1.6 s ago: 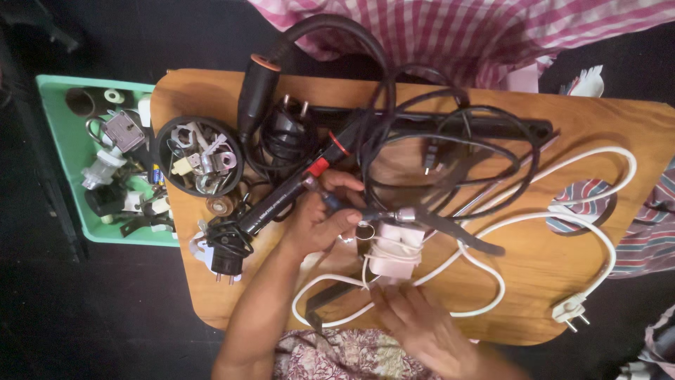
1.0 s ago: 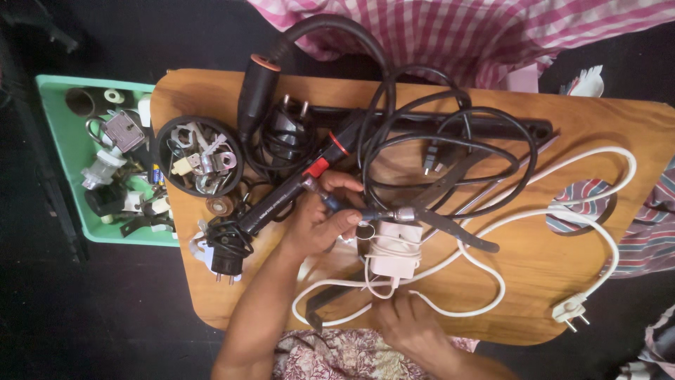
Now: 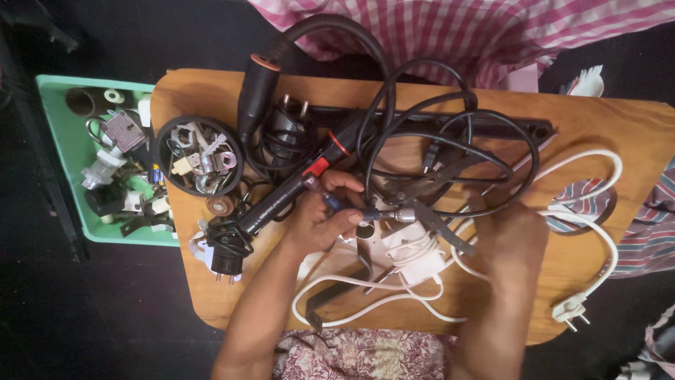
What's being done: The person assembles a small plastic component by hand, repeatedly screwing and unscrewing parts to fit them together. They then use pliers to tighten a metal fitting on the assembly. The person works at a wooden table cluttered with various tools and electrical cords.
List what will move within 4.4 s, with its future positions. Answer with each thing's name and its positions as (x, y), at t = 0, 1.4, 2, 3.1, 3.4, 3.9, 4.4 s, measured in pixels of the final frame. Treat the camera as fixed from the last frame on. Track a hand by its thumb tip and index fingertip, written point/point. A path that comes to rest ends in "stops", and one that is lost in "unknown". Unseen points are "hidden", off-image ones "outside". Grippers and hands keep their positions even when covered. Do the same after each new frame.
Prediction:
blue three-way socket wrench: (346, 210) (336, 222) (341, 217) (344, 215) (351, 219) stops
long thin metal rod: (475, 203) (512, 315) (534, 298) (539, 284) (548, 273) (549, 283) (527, 261)
left hand: (359, 215)/(356, 189) (338, 232)/(340, 214) (356, 230)/(349, 219) (358, 227)/(353, 200) (355, 241)/(350, 203) (358, 235)/(358, 201) (358, 233)/(358, 198)
right hand: (472, 195)/(483, 197) (502, 335)/(480, 291) (501, 309)/(489, 262) (486, 264)/(480, 251) (491, 287)/(487, 256) (482, 257)/(487, 255) (481, 255)/(485, 244)

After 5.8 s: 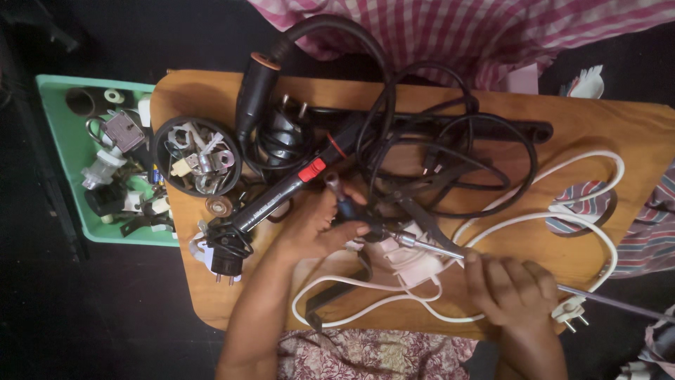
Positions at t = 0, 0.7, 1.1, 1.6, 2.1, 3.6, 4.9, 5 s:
long thin metal rod: (551, 285) (517, 274) (537, 282) (525, 278) (529, 282) (517, 274) (517, 272) (506, 270)
right hand: (481, 259)/(471, 250) (466, 259)/(462, 239) (475, 263)/(463, 241) (459, 256)/(461, 242) (464, 265)/(459, 243) (448, 251)/(455, 240) (460, 266)/(459, 252) (473, 269)/(472, 257)

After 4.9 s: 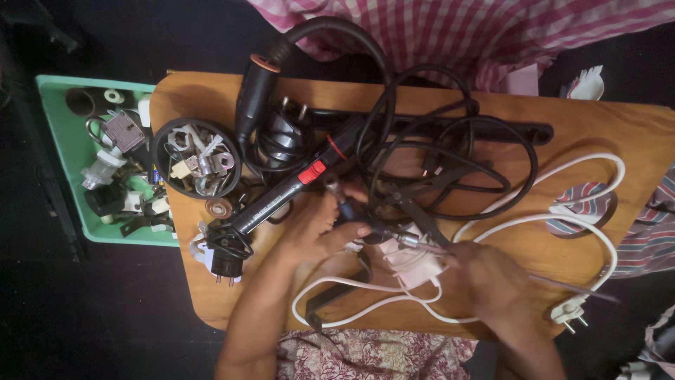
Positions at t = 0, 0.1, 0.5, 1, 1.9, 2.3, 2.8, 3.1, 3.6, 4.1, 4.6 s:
blue three-way socket wrench: (355, 217) (353, 218) (356, 215) (358, 212) (363, 231) (357, 227) (346, 222) stops
long thin metal rod: (517, 272) (506, 270) (476, 261) (484, 234) (484, 226) stops
clear plastic chamber: (99, 173) (99, 173) (99, 173) (99, 173) (99, 173) (99, 173) (99, 173) (99, 173) (103, 164) (226, 193) (419, 238)
white plastic cap with spout: (111, 157) (111, 157) (111, 157) (111, 157) (111, 157) (111, 157) (111, 157) (111, 157) (110, 155) (222, 182) (442, 235)
chrome metal nozzle fitting: (89, 183) (89, 183) (89, 183) (89, 183) (89, 183) (89, 183) (89, 183) (89, 183) (183, 201) (285, 220) (393, 240)
white charger with wrapped cable: (411, 260) (411, 260) (411, 260) (411, 260) hidden hidden hidden hidden hidden (394, 246) (401, 244)
left hand: (362, 231)/(359, 200) (360, 224)/(357, 201) (363, 217)/(358, 202) (367, 215)/(358, 197) (343, 208)/(335, 197) (343, 223)/(339, 211) (331, 235)/(328, 210) (185, 228)/(188, 226) (118, 161)/(86, 144) unknown
right hand: (460, 266)/(459, 252) (473, 269)/(472, 257) (416, 335)/(405, 328) (433, 324)/(425, 308) (379, 257)/(391, 232) (367, 252)/(380, 221) (362, 249)/(370, 215) (371, 245)/(381, 221) (376, 236)/(383, 220) (401, 252)/(407, 233) (445, 250)/(429, 212)

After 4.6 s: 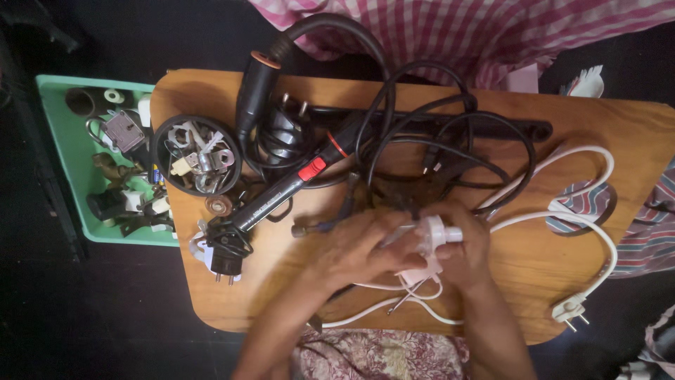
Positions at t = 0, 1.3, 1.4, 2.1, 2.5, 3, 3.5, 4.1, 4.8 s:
clear plastic chamber: (416, 236) (411, 272) (411, 274) (417, 281) (417, 266) (392, 276) (404, 291) (430, 268) (427, 249)
white plastic cap with spout: (439, 233) (435, 265) (435, 268) (443, 275) (440, 244) (415, 265) (432, 288) (453, 297) (449, 238)
chrome metal nozzle fitting: (390, 239) (383, 287) (376, 280) (390, 299) (394, 285) (361, 291) (376, 307) (394, 257) (395, 261)
left hand: (421, 267)/(415, 239) (410, 282)/(406, 288) (412, 304)/(404, 279) (407, 315)/(401, 273) (428, 286)/(412, 257) (387, 277)/(380, 264) (403, 326)/(395, 283) (428, 283)/(430, 251) (429, 276)/(423, 261)
right hand: (442, 249)/(427, 211) (423, 283)/(414, 249) (427, 282)/(416, 250) (438, 281)/(430, 250) (436, 246)/(425, 235) (407, 262)/(405, 244) (420, 299)/(422, 264) (445, 284)/(464, 264) (455, 250)/(439, 218)

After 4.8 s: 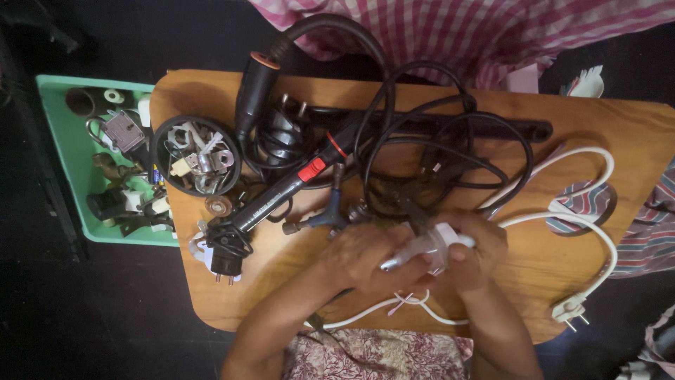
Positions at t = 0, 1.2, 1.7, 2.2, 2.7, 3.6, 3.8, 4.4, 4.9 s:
clear plastic chamber: (426, 249) (420, 281) (412, 240) (402, 249) (406, 256) (410, 256) (408, 263) (388, 240) (391, 230)
white plastic cap with spout: (448, 237) (440, 307) (435, 233) (427, 243) (431, 254) (431, 250) (433, 258) (418, 243) (419, 232)
chrome metal nozzle fitting: (394, 261) (380, 266) (382, 246) (374, 266) (370, 264) (374, 269) (381, 283) (351, 237) (352, 227)
left hand: (430, 276)/(423, 261) (410, 293)/(415, 263) (416, 270)/(404, 246) (403, 274)/(388, 240) (404, 286)/(389, 261) (410, 284)/(395, 266) (407, 295)/(394, 260) (374, 251)/(373, 215) (377, 237)/(376, 207)
right hand: (455, 250)/(440, 218) (425, 296)/(446, 266) (438, 248)/(419, 213) (423, 264)/(415, 224) (416, 285)/(418, 230) (426, 281)/(415, 233) (418, 290)/(416, 235) (411, 284)/(420, 213) (410, 266)/(414, 225)

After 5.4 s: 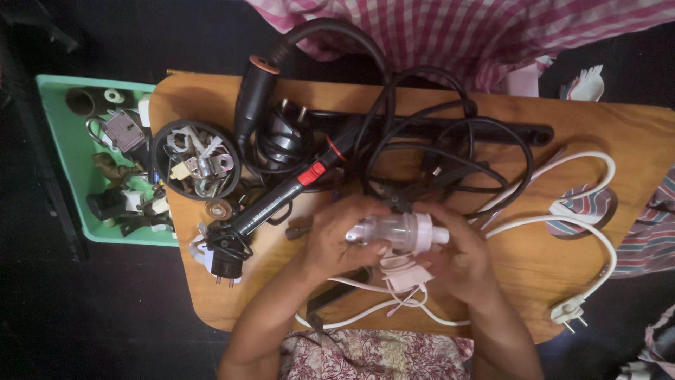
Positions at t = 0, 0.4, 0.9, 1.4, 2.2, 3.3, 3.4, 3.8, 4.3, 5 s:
clear plastic chamber: (394, 232) (364, 232) (344, 204) (347, 205) (396, 251) (388, 244) (388, 241) (384, 233) (384, 234) (367, 224)
white plastic cap with spout: (425, 233) (462, 234) (464, 216) (408, 198) stops
chrome metal nozzle fitting: (360, 231) (329, 213) hidden hidden (432, 251) (419, 266) (424, 254) (419, 244) (443, 253) (419, 262)
left hand: (386, 242)/(381, 210) (337, 225)/(347, 196) (337, 229)/(347, 170) (346, 235)/(335, 184) (401, 282)/(389, 229) (378, 233)/(382, 218) (382, 238)/(384, 215) (369, 228)/(377, 210) (367, 224)/(376, 210) (347, 221)/(360, 203)
right hand: (415, 256)/(422, 212) (476, 267)/(478, 239) (461, 240)/(471, 201) (400, 235)/(415, 206) (427, 261)/(432, 231) (388, 281)/(419, 250) (401, 270)/(440, 231) (408, 261)/(407, 254) (473, 224)/(436, 213) (404, 273)/(417, 259)

